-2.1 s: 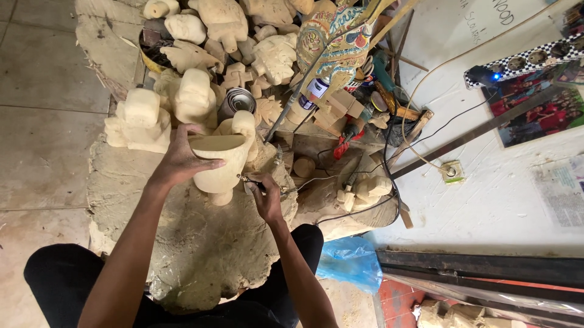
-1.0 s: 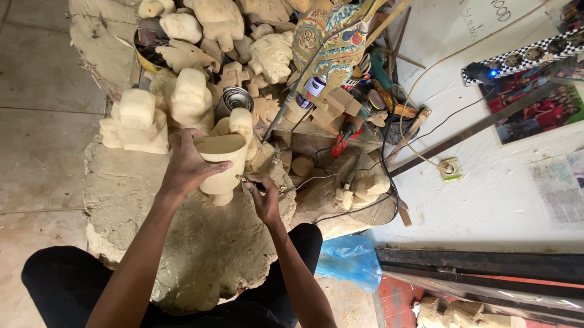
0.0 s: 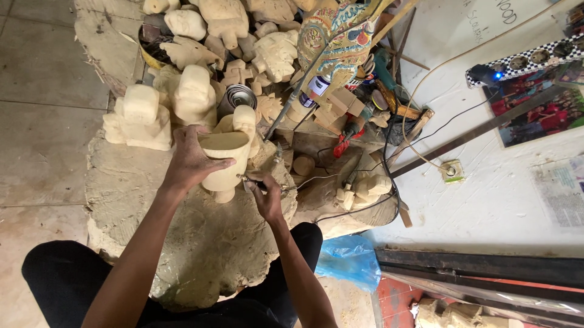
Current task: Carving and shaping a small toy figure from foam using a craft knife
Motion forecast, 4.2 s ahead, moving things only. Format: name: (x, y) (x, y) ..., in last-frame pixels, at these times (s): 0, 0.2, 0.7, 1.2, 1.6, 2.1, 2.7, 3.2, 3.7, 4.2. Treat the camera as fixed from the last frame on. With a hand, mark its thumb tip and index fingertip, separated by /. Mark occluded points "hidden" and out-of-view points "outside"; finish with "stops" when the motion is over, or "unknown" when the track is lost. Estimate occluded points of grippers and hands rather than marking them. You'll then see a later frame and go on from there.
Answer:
pale carved figure with a flat oval base: (224, 164) (223, 163) (224, 164) (220, 164) (223, 166) (228, 167) (232, 171) (232, 170) (240, 169) (237, 159)
black corded rotary carving tool: (258, 183) (258, 184) (261, 169) (257, 168) (254, 173) (261, 178) (265, 180) (276, 176) (287, 178) (275, 173)
left hand: (234, 163)/(205, 131) (233, 164)/(206, 131) (234, 164)/(207, 132) (226, 155)/(207, 136) (228, 156)/(208, 138) (234, 160)/(219, 139) (231, 154)/(223, 141) (234, 167)/(220, 141) (246, 194)/(220, 143) (243, 186)/(215, 138)
right hand: (246, 180)/(247, 174) (244, 181)/(244, 175) (250, 165)/(253, 159) (246, 162)/(249, 158) (244, 167)/(245, 161) (249, 174)/(252, 167) (253, 173)/(256, 167) (269, 172)/(269, 165) (280, 173)/(276, 171) (269, 169)/(273, 165)

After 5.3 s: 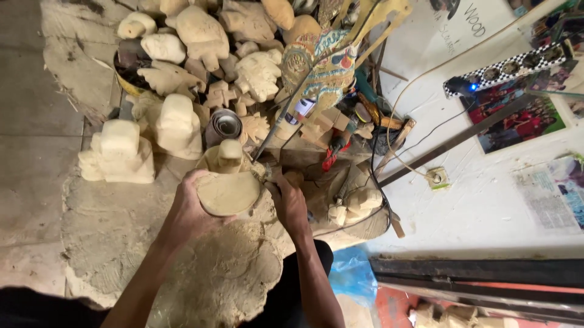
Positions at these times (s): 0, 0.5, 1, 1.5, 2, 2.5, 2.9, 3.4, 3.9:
black corded rotary carving tool: (276, 190) (276, 188) (275, 193) (274, 200) (272, 205) (275, 202) (266, 209) (253, 197) (251, 193)
left hand: (235, 228)/(205, 175) (234, 221)/(202, 171) (235, 220)/(203, 171) (234, 217)/(201, 169) (237, 215)/(202, 171) (234, 218)/(199, 171) (241, 210)/(204, 168) (253, 210)/(212, 165) (257, 212)/(226, 170)
right hand: (263, 185)/(266, 183) (267, 185)/(271, 184) (265, 190)/(268, 191) (263, 198)/(267, 199) (261, 204)/(264, 205) (264, 198)/(266, 196) (254, 206)/(258, 208) (244, 195)/(246, 190) (238, 190)/(241, 187)

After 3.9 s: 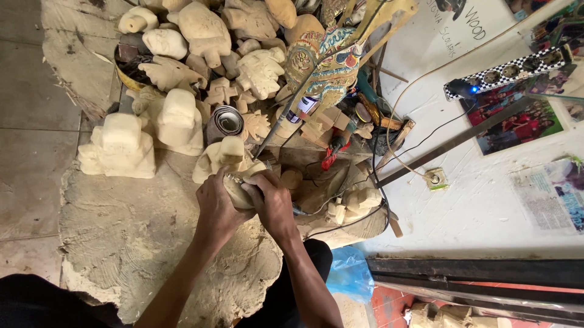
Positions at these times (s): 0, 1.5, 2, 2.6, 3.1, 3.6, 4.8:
black corded rotary carving tool: (254, 189) (257, 186) (263, 184) (270, 181) (274, 178) (275, 178) (271, 181)
right hand: (241, 186)/(243, 183) (242, 181)/(245, 181) (251, 179)/(254, 179) (258, 176)/(261, 177) (264, 175)/(267, 176) (267, 172)/(268, 172) (261, 175)/(263, 174)

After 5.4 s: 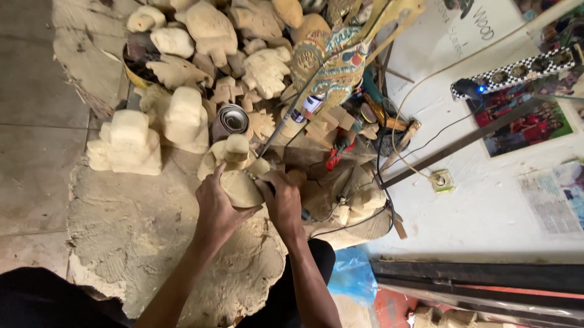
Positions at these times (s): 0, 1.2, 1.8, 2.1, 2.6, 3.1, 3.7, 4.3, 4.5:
black corded rotary carving tool: (266, 185) (255, 193) (257, 198) (265, 192) (281, 184) (271, 202) (284, 183) (280, 202) (278, 204)
right hand: (258, 178)/(259, 180) (243, 189)/(244, 184) (246, 195)/(246, 189) (252, 189)/(255, 184) (271, 180)/(273, 179) (254, 199)/(257, 195) (274, 180)/(277, 179) (264, 199)/(267, 196) (263, 203)/(265, 199)

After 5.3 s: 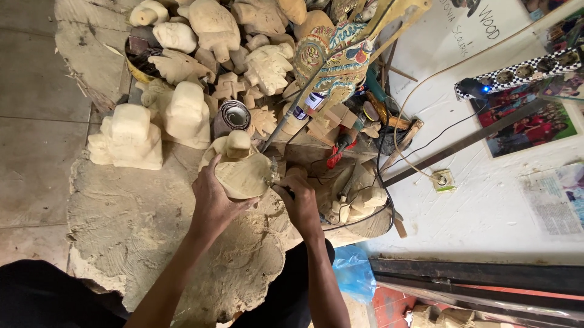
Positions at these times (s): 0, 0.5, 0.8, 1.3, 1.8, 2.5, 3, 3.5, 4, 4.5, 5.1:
right hand: (273, 187)/(275, 185) (269, 190)/(271, 187) (278, 176)/(280, 174) (269, 192)/(271, 190) (276, 179)/(279, 176) (270, 194)/(272, 193) (277, 176)/(279, 174) (274, 188)/(275, 186) (275, 183)/(277, 180) (276, 181)/(278, 180) (268, 190)/(270, 188)

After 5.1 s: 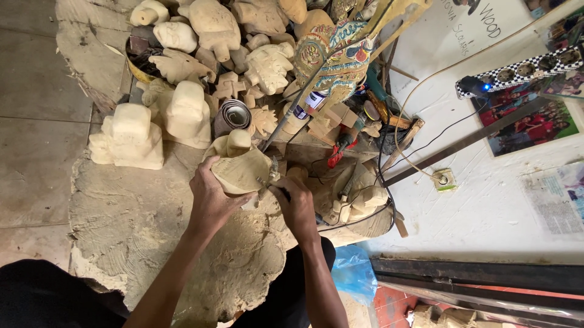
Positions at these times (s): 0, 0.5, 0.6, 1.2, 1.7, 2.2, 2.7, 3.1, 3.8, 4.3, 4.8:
black corded rotary carving tool: (282, 191) (288, 174) (287, 174) (282, 194) (293, 173) (297, 176) (299, 170) (287, 168) (285, 166) (284, 167) (278, 167)
right hand: (269, 188)/(270, 186) (278, 172)/(279, 168) (278, 173)/(280, 171) (266, 190)/(269, 187) (293, 170)/(290, 169) (285, 184)/(289, 170) (294, 190)/(298, 165) (282, 186)/(286, 164) (285, 188)/(289, 160) (280, 176)/(281, 159) (275, 171)/(273, 157)

